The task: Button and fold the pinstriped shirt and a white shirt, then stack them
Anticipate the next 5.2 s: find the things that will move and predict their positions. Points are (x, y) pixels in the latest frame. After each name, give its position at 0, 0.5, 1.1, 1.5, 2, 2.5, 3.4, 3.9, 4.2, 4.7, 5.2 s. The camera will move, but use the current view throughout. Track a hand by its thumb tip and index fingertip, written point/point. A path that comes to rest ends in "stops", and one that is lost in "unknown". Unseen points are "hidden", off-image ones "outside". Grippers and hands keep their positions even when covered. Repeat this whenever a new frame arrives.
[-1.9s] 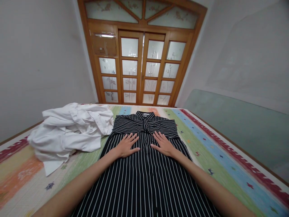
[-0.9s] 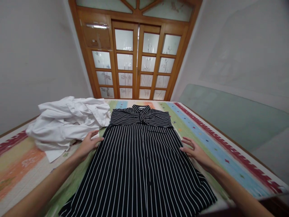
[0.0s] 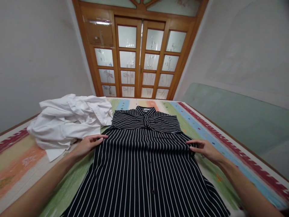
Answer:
black pinstriped shirt: (146, 153) (147, 151) (146, 151) (145, 150) (144, 150) (145, 150) (144, 144) stops
left hand: (106, 139)/(109, 137) (106, 139)/(106, 137) (109, 132)/(106, 135) (112, 126)/(108, 129) (107, 134)/(101, 137) (109, 140)/(99, 145) (109, 131)/(107, 133) (111, 133)/(111, 133) (110, 137)/(108, 135) (104, 140)/(101, 136) (105, 149)/(97, 150)
right hand: (189, 147)/(184, 143) (190, 142)/(188, 141) (187, 136)/(187, 138) (182, 130)/(182, 132) (182, 138)/(184, 136) (184, 144)/(186, 139) (183, 132)/(183, 128) (180, 140)/(181, 132) (183, 139)/(183, 137) (189, 148)/(192, 150) (197, 165)/(190, 147)

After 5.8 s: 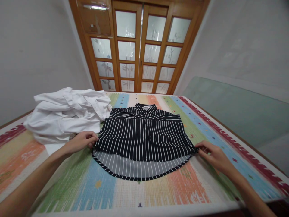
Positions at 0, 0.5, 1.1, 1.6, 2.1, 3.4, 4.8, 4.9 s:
left hand: (100, 139)/(96, 142) (104, 136)/(95, 143) (102, 131)/(98, 134) (105, 145)/(95, 144) (102, 147)/(96, 139) (144, 165)/(143, 165) (132, 123)/(132, 122) (132, 123)/(131, 123)
right hand: (197, 150)/(195, 149) (198, 151)/(194, 146) (203, 152)/(196, 150) (201, 154)/(194, 147) (199, 153)/(192, 148) (199, 156)/(188, 151) (182, 135)/(184, 137) (183, 136)/(184, 138)

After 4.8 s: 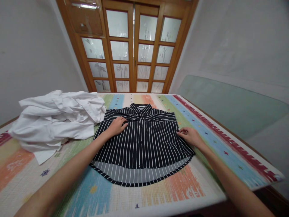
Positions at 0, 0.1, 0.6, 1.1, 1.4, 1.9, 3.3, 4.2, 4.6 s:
left hand: (128, 124)/(127, 123) (127, 124)/(127, 123) (125, 123)/(125, 124) (125, 123)/(125, 124) (125, 123)/(125, 124) (125, 123)/(124, 125) (124, 122)/(124, 124) (126, 120)/(126, 122) (112, 119)/(112, 120)
right hand: (177, 132)/(179, 134) (177, 133)/(179, 135) (179, 134)/(180, 136) (178, 133)/(181, 133) (179, 134)/(182, 135) (184, 136)/(188, 138) (185, 133)/(188, 136) (177, 124)/(179, 123) (173, 123)/(175, 121)

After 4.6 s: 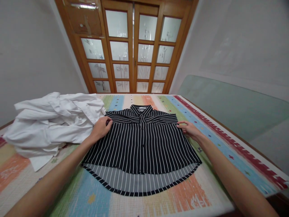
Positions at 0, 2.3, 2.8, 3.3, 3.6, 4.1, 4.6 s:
black pinstriped shirt: (141, 145) (144, 156) (144, 151) (143, 137) stops
left hand: (112, 121)/(112, 122) (99, 155)/(87, 162) (91, 147)/(90, 135) unknown

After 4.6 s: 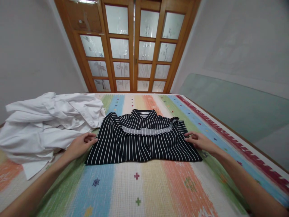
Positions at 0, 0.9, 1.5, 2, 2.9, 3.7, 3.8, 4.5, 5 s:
left hand: (99, 139)/(96, 137) (94, 157)/(96, 139) unknown
right hand: (183, 139)/(184, 136) (201, 156)/(199, 141) (208, 164)/(205, 144) (204, 164)/(200, 148) (211, 166)/(202, 161) (201, 154)/(205, 162) (201, 154)/(205, 161) (196, 145)/(199, 149) (187, 134)/(183, 127)

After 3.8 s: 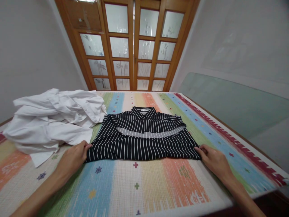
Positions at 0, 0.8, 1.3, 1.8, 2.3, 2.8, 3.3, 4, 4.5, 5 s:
left hand: (90, 146)/(87, 151) (99, 134)/(95, 137) (108, 124)/(116, 116) (109, 112)/(111, 112) (108, 115)/(110, 113) (113, 112)/(112, 114) (116, 111)/(115, 111) (132, 116)/(135, 111) (131, 111)/(132, 105) (117, 124)/(117, 120)
right hand: (196, 146)/(200, 153) (192, 139)/(195, 142) (183, 129)/(180, 123) (182, 117)/(182, 120) (176, 114)/(177, 118) (177, 116)/(176, 115) (174, 115)/(172, 114) (158, 116)/(155, 111) (156, 110)/(157, 108) (167, 122)/(166, 118)

